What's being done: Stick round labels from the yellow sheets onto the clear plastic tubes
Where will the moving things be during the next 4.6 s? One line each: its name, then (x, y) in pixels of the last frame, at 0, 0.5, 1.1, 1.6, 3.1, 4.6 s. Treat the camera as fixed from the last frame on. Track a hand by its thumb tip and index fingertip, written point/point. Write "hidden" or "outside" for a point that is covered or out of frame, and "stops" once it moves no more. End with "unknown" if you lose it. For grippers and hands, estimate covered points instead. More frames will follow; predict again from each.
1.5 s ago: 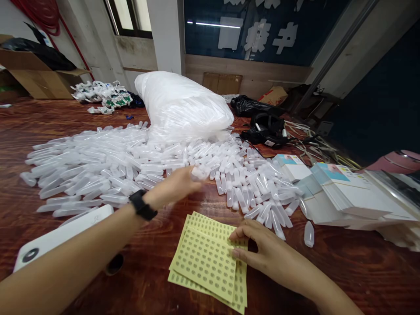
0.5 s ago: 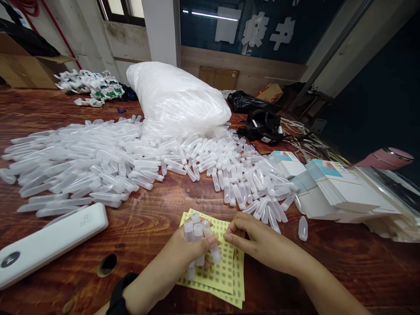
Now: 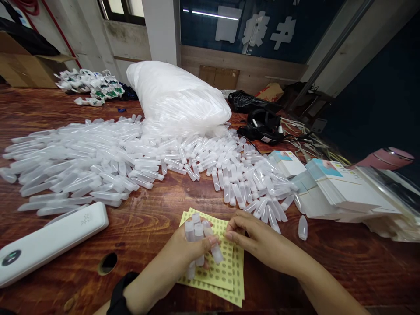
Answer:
bunch of clear plastic tubes: (201, 238) (196, 250) (200, 261) (197, 268) hidden hidden
bunch of clear plastic tubes: hidden hidden hidden hidden (182, 163) (204, 251)
left hand: (223, 233)/(212, 231) (214, 226)/(209, 231) (212, 231)/(211, 234) (213, 241)/(211, 239) (182, 170)/(179, 165) (221, 234)/(216, 227)
right hand: (226, 231)/(232, 239) (235, 242)/(240, 260) (229, 249)/(232, 263) (225, 252)/(231, 259) (231, 231)/(229, 230) (223, 226)/(226, 230)

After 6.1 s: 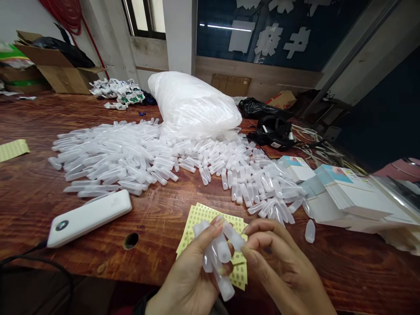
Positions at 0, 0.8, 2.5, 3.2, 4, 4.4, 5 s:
yellow sheet of round labels: (211, 239) (211, 239) (211, 239) (216, 246) (223, 257) (231, 274) (241, 284)

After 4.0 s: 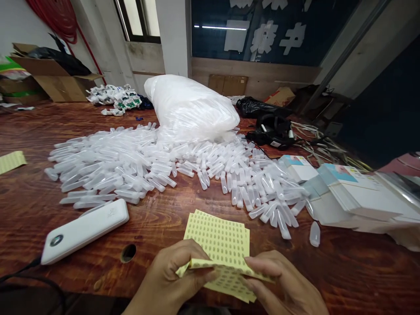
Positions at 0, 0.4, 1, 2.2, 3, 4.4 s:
yellow sheet of round labels: (223, 270) (232, 287) (242, 299) (234, 308) stops
left hand: (217, 268)/(217, 278) (218, 276)/(219, 285) (217, 287)/(225, 299) (221, 299)/(222, 313) (223, 301)/outside (220, 302)/outside

